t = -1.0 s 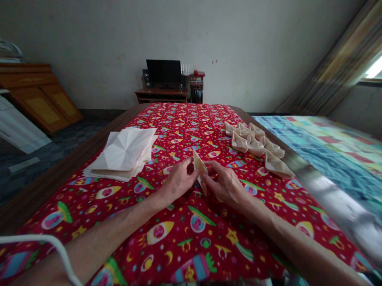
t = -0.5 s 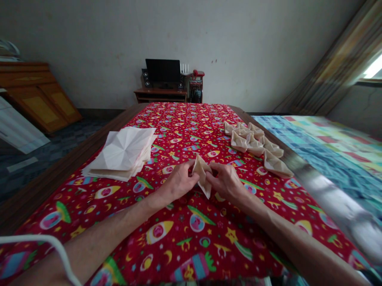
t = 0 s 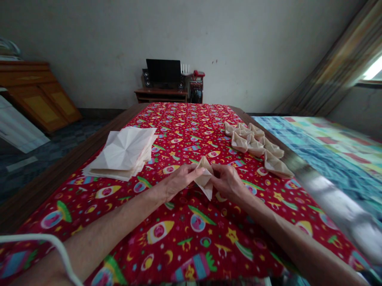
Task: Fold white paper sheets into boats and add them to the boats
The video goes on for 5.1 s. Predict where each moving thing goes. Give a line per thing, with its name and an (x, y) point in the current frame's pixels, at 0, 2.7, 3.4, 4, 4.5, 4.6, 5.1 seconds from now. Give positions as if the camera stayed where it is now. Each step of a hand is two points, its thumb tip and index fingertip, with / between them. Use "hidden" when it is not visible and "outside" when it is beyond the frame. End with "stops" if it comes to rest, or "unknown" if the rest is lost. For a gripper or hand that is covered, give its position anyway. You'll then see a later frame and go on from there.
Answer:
folded paper boat: (204, 176) (277, 165) (276, 165) (272, 165) (276, 165) stops
left hand: (206, 173)/(212, 175) (201, 174)/(206, 171) (245, 164)/(257, 163) (245, 166)/(256, 169) (200, 164)/(212, 165) (182, 159)/(193, 160) (129, 170)/(132, 156)
right hand: (207, 175)/(213, 182) (285, 158)/(288, 160) (281, 165)/(275, 164) (274, 164)/(275, 170) (281, 157)/(278, 162) (284, 157)/(277, 158) (228, 170)/(229, 175)

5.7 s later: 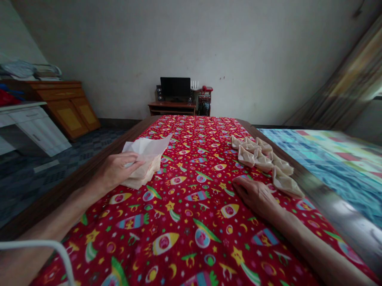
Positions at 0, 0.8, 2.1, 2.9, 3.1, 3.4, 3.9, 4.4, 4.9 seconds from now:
creased white paper sheet: (144, 154) (212, 184) (210, 183) (209, 185) (211, 185) stops
left hand: (144, 162)/(142, 167) (218, 229)/(226, 198) (193, 183)/(187, 189) (192, 186)/(190, 177) (200, 183)/(206, 179) (212, 196)/(217, 187) (213, 202)/(222, 191) (214, 208)/(224, 199) (211, 209)/(222, 197)
right hand: (235, 185)/(236, 190) (233, 197)/(226, 200) (229, 185)/(232, 192) (230, 188)/(234, 196) (229, 188)/(234, 195) (229, 188)/(233, 194) (230, 187)/(234, 195) (227, 193)/(220, 181) (226, 228)/(220, 196)

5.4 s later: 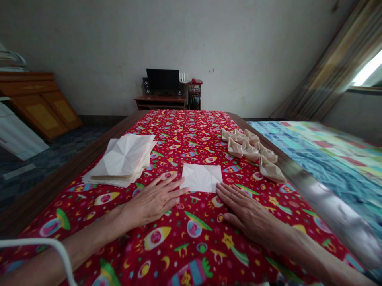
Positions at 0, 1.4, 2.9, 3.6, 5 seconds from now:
left hand: (177, 201)/(189, 190) (189, 187)/(196, 185) (190, 176)/(191, 159) (191, 175)/(195, 174) (200, 196)/(204, 181)
right hand: (223, 217)/(215, 193) (213, 186)/(206, 182) (214, 180)/(219, 187) (215, 177)/(219, 184) (217, 205)/(208, 189)

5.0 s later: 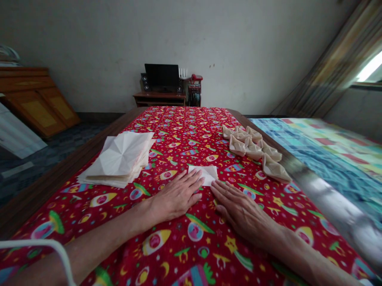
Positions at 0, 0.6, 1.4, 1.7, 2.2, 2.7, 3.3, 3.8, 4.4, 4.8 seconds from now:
left hand: (201, 196)/(205, 181) (188, 188)/(193, 185) (189, 174)/(203, 159) (193, 195)/(195, 196) (195, 194)/(192, 198) (191, 189)/(188, 194) (191, 192)/(186, 196) (190, 189)/(194, 178) (189, 199)/(209, 193) (177, 205)/(200, 197)
right hand: (219, 207)/(210, 189) (223, 187)/(217, 186) (219, 182)/(216, 185) (212, 197)/(214, 202) (213, 194)/(212, 197) (219, 198)/(211, 197) (217, 205)/(208, 193) (219, 206)/(211, 201) (220, 202)/(213, 202) (220, 202)/(214, 200)

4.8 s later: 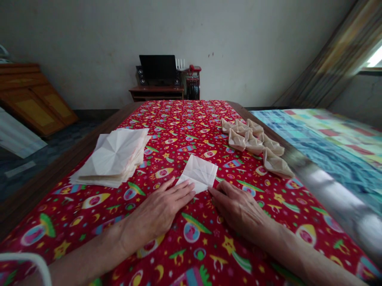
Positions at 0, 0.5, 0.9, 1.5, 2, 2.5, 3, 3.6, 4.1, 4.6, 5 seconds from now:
left hand: (173, 205)/(197, 195) (169, 207)/(189, 201) (190, 198)/(191, 196) (185, 187)/(196, 186) (179, 191)/(194, 185) (181, 193)/(196, 189) (180, 194)/(194, 191) (180, 195)/(199, 185) (183, 198)/(196, 192) (183, 202)/(198, 194) (181, 200)/(201, 191)
right hand: (218, 200)/(212, 198) (215, 196)/(212, 197) (210, 169)/(209, 160) (214, 202)/(211, 195) (205, 203)/(205, 204) (205, 204)/(195, 198) (203, 192)/(202, 196) (202, 182)/(207, 186) (201, 182)/(208, 185) (205, 188)/(197, 182) (208, 216)/(198, 193)

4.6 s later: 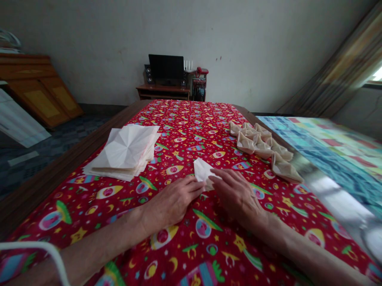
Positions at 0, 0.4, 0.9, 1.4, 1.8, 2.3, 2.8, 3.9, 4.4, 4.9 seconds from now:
left hand: (193, 199)/(209, 193) (192, 197)/(211, 190) (201, 195)/(208, 192) (203, 180)/(210, 163) (203, 180)/(203, 165) (201, 178)/(202, 164) (202, 173)/(204, 158) (185, 171)/(193, 173) (211, 192)/(217, 177) (199, 189)/(205, 175)
right hand: (216, 187)/(207, 181) (219, 214)/(209, 191) (233, 202)/(223, 195) (221, 187)/(227, 180) (222, 184)/(223, 180) (217, 172)/(214, 165) (215, 174)/(216, 167) (220, 178)/(218, 178) (221, 185)/(211, 177) (227, 195)/(218, 176)

